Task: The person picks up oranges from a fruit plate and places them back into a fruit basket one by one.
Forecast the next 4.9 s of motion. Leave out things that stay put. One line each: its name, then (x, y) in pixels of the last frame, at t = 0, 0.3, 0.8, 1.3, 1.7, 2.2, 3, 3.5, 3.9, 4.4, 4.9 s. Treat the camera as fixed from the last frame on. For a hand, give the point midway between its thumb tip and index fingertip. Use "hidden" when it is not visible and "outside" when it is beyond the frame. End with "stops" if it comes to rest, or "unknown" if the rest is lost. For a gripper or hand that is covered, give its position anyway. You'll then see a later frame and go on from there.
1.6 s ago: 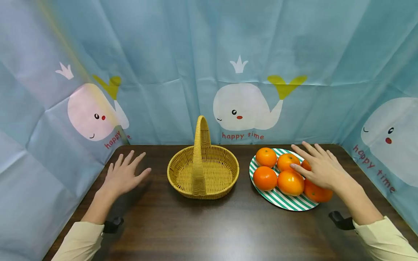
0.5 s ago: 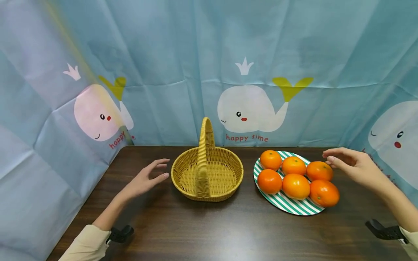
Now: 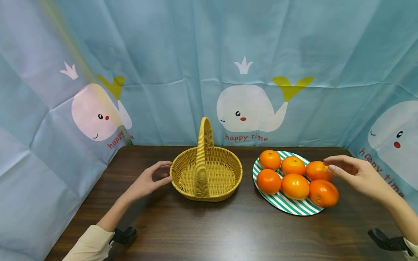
orange: (324, 194) (324, 194) (324, 194) (324, 194) (324, 192) (327, 192) (321, 176) (309, 165) (294, 162) (272, 161) (250, 165)
right hand: (325, 167) (327, 173) (330, 183) (327, 192) (323, 195) (327, 194) (323, 176) (312, 165) (296, 162) (274, 160) (250, 164)

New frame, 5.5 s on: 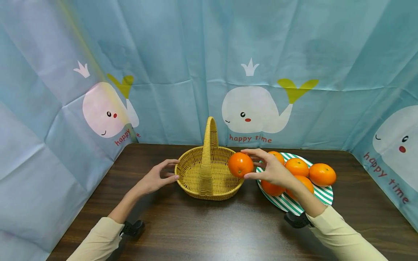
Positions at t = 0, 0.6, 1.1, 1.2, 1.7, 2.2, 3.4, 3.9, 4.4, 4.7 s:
orange: (241, 165) (232, 172) (194, 173) stops
right hand: (240, 165) (229, 174) (228, 175) (230, 175) (262, 167) (289, 167) (307, 184) (301, 189) (300, 190) (305, 188)

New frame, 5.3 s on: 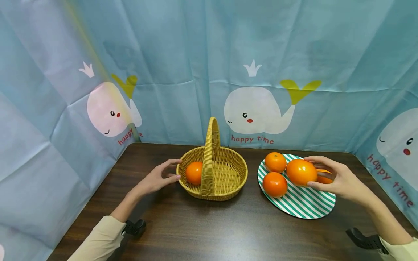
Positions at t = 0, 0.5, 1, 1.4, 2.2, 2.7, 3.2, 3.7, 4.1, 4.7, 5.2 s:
orange: (302, 173) (287, 165) (271, 163) (259, 165) (241, 166) (233, 169) (230, 178) stops
right hand: (305, 174) (291, 166) (274, 163) (261, 165) (242, 166) (234, 169) (235, 169) (252, 167) (267, 167) (276, 180) (272, 185)

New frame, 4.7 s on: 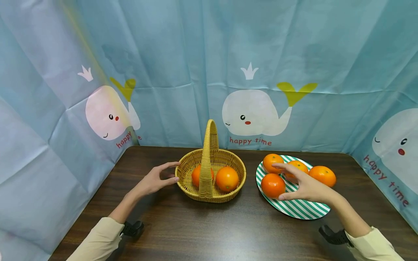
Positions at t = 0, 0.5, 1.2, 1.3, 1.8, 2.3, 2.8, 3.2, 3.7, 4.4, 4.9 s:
orange: (273, 186) (273, 186) (274, 184) (275, 184) (275, 179) (273, 175) (271, 173) (267, 170) (262, 168) (253, 166) (242, 165)
right hand: (274, 181) (270, 186) (272, 184) (272, 183) (274, 178) (272, 174) (270, 172) (266, 170) (261, 167) (252, 166) (241, 164)

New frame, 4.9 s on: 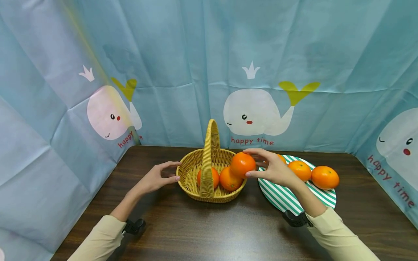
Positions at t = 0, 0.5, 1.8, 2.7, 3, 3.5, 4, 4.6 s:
orange: (243, 165) (236, 156) (201, 166) stops
right hand: (242, 164) (233, 153) (232, 153) (269, 155) (279, 156) (304, 155) (328, 161) (330, 169)

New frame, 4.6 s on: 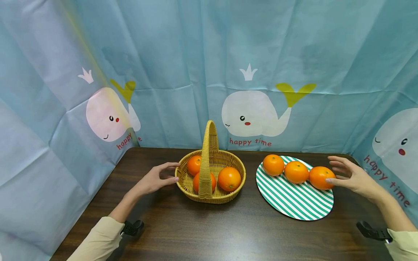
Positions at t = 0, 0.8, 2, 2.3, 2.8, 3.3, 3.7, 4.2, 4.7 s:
orange: (322, 178) (322, 178) (321, 161) (314, 158) (301, 158) (289, 158) (279, 156) (264, 155) (252, 154)
right hand: (327, 169) (322, 176) (324, 160) (316, 158) (303, 156) (291, 156) (280, 153) (264, 153) (251, 152)

